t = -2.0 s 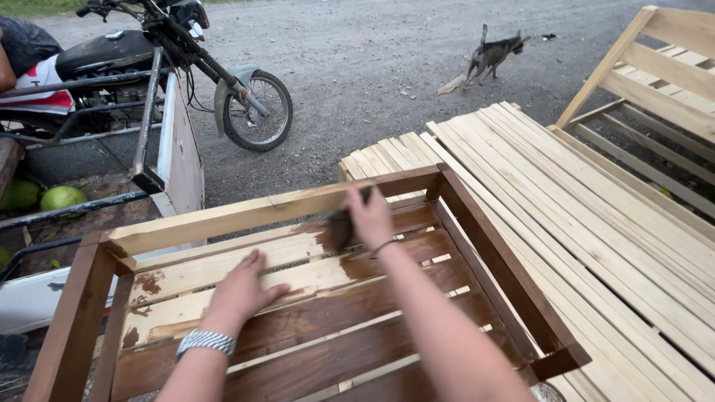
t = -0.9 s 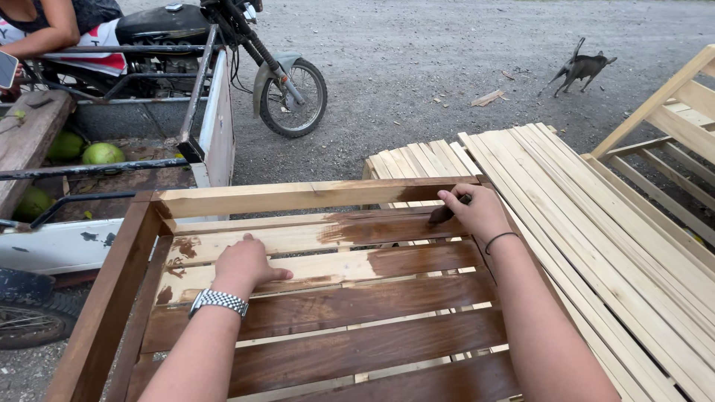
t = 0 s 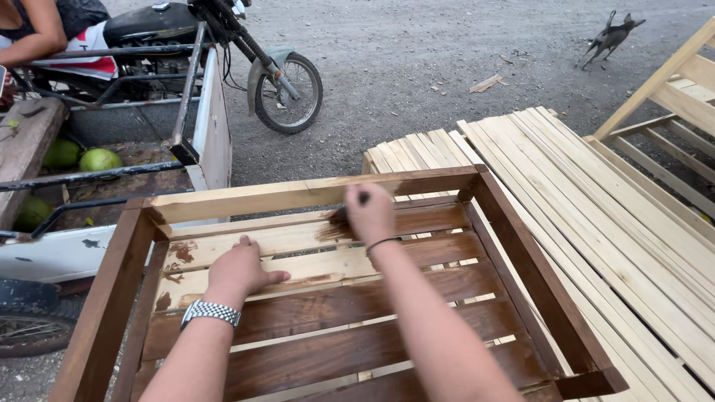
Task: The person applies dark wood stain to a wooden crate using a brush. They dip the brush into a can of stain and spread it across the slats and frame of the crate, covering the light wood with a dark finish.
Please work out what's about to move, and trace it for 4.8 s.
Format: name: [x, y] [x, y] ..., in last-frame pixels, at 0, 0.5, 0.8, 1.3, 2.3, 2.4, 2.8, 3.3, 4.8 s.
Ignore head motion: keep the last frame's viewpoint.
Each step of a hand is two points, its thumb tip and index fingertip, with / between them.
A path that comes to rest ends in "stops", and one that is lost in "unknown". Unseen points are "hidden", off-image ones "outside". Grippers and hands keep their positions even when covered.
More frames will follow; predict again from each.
paintbrush with black and yellow handle: [349, 211] [388, 208] [394, 199] [368, 212] [265, 225] [282, 224] [415, 196] [316, 243] [444, 238]
left hand: [289, 280]/[251, 247] [288, 279]/[249, 242] [287, 279]/[251, 245] [289, 277]/[249, 239] [286, 280]/[244, 220] [287, 284]/[242, 220] [292, 280]/[249, 219] [257, 249]/[247, 215] [454, 226]/[441, 226]
right hand: [350, 185]/[354, 198] [383, 194]/[391, 203] [403, 171]/[407, 182] [361, 196]/[367, 206] [264, 223]/[265, 214] [270, 206]/[271, 204] [406, 193]/[406, 190] [321, 217]/[319, 214] [515, 223]/[516, 213]

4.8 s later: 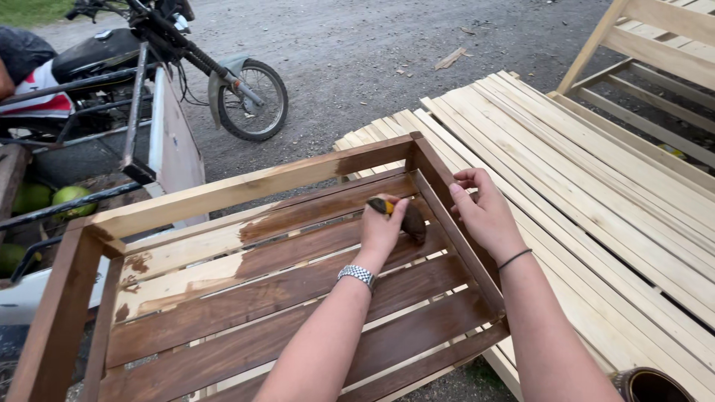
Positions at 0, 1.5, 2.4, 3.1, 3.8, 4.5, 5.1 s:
paintbrush with black and yellow handle: [398, 214] [207, 229] [191, 298] [303, 259] [239, 269] [171, 247] [171, 257]
left hand: [405, 202]/[395, 203] [220, 238]/[202, 238] [187, 273]/[174, 279] [301, 235]/[294, 241] [222, 273]/[215, 270] outside [119, 327]/[132, 318]
right hand: [452, 188]/[455, 178] [422, 214]/[418, 206] [397, 230]/[392, 224] [376, 228]/[371, 223] [239, 282]/[232, 238] [174, 226]/[177, 232] [171, 230]/[174, 236]

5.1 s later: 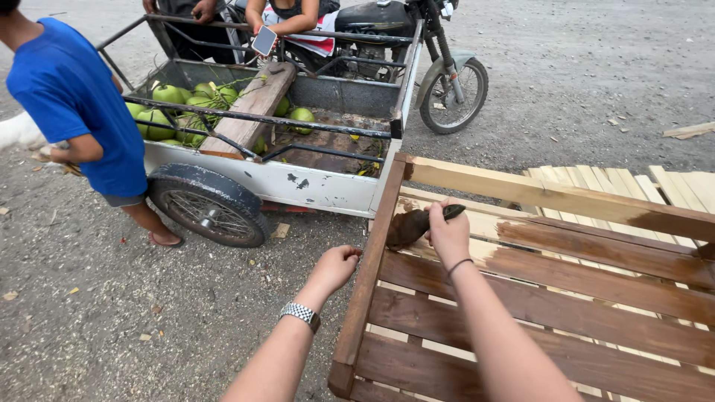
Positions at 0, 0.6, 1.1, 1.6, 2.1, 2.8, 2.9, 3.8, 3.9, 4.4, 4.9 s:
paintbrush with black and yellow handle: [423, 223] [418, 228] [421, 234] [453, 236] [464, 248] [425, 238] [445, 242] [430, 240] [450, 243] [434, 238] [478, 250]
left hand: [357, 255]/[361, 252] [346, 262]/[351, 258] [340, 270]/[344, 267] [342, 275]/[346, 272] [349, 275]/[348, 274] [340, 280]/[344, 278] [347, 279]/[348, 278] [348, 269]/[349, 267] [347, 267]/[349, 264] [350, 249]/[354, 246] [340, 229]/[345, 222]
right hand: [437, 202]/[434, 208] [431, 209]/[427, 219] [434, 216]/[432, 226] [448, 217]/[452, 221] [466, 248]/[462, 249] [405, 237]/[417, 238] [425, 240]/[435, 240] [420, 234]/[434, 235] [436, 239]/[444, 239] [414, 226]/[419, 225] [462, 240]/[473, 250]

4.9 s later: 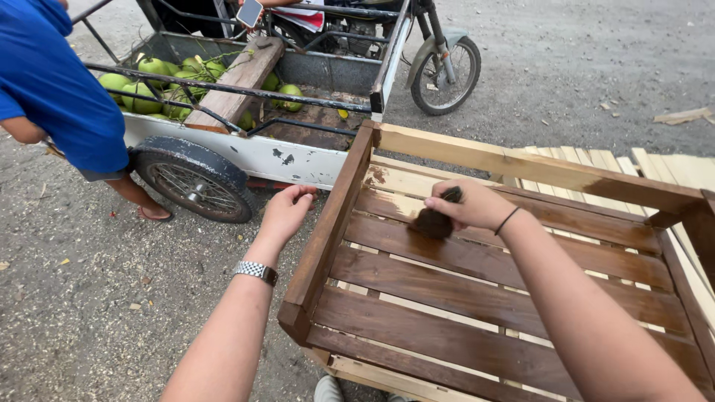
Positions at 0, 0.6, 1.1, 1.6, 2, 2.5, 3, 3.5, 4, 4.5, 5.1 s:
paintbrush with black and yellow handle: [439, 213] [427, 209] [444, 212] [392, 186] [492, 226] [428, 214] [427, 211] [562, 237] [527, 237] [478, 221] [480, 216]
left hand: [311, 193]/[316, 187] [348, 206]/[354, 196] [371, 237]/[375, 231] [380, 243]/[384, 237] [387, 247]/[392, 242] [375, 266]/[381, 258] [382, 264]/[387, 258] [442, 264]/[444, 256] [442, 250]/[443, 243] [410, 263]/[412, 256] [431, 262]/[435, 255]
right hand: [424, 203]/[435, 213] [429, 201]/[422, 203] [448, 200]/[440, 203] [393, 170]/[389, 177] [488, 223]/[490, 227] [398, 216]/[412, 211] [419, 208]/[433, 210] [525, 223]/[541, 225] [485, 228]/[502, 224] [450, 199]/[462, 205] [458, 204]/[469, 209]

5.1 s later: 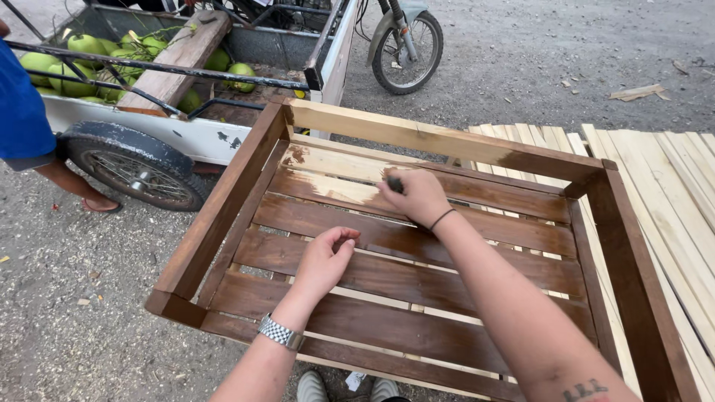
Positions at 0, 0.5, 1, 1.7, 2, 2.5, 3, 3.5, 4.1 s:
paintbrush with black and yellow handle: [401, 193] [421, 188] [450, 210] [470, 205] [463, 219] [476, 218] [482, 247] [479, 256] [413, 233]
left hand: [351, 241]/[357, 234] [352, 247]/[358, 240] [362, 246]/[368, 240] [376, 246]/[379, 240] [369, 246]/[373, 238] [363, 246]/[369, 240] [368, 249]/[373, 242] [371, 250]/[377, 243] [362, 250]/[368, 243]
right hand: [378, 182]/[392, 187] [444, 154]/[434, 172] [449, 210]/[441, 196] [471, 209]/[462, 197] [464, 221]/[456, 208] [475, 224]/[466, 209] [478, 247]/[468, 234] [476, 261]/[464, 247] [404, 241]/[397, 238]

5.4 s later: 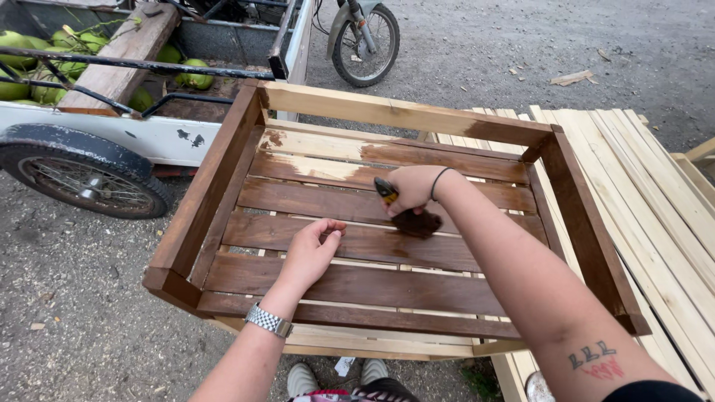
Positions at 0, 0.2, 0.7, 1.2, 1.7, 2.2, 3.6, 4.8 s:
paintbrush with black and yellow handle: [404, 209] [362, 198] [457, 211] [379, 221] [445, 248] [456, 253] [405, 230] [381, 247]
left hand: [338, 233]/[343, 227] [338, 234]/[343, 228] [342, 233]/[347, 227] [346, 216]/[351, 210] [335, 210]/[339, 201] [336, 210]/[339, 202] [405, 246]/[413, 222] [380, 256]/[386, 244]
right hand: [388, 216]/[390, 211] [355, 203]/[353, 198] [455, 212]/[449, 208] [374, 215]/[374, 212] [441, 256]/[436, 248] [452, 263]/[444, 257] [425, 230]/[427, 208] [474, 314]/[476, 301]

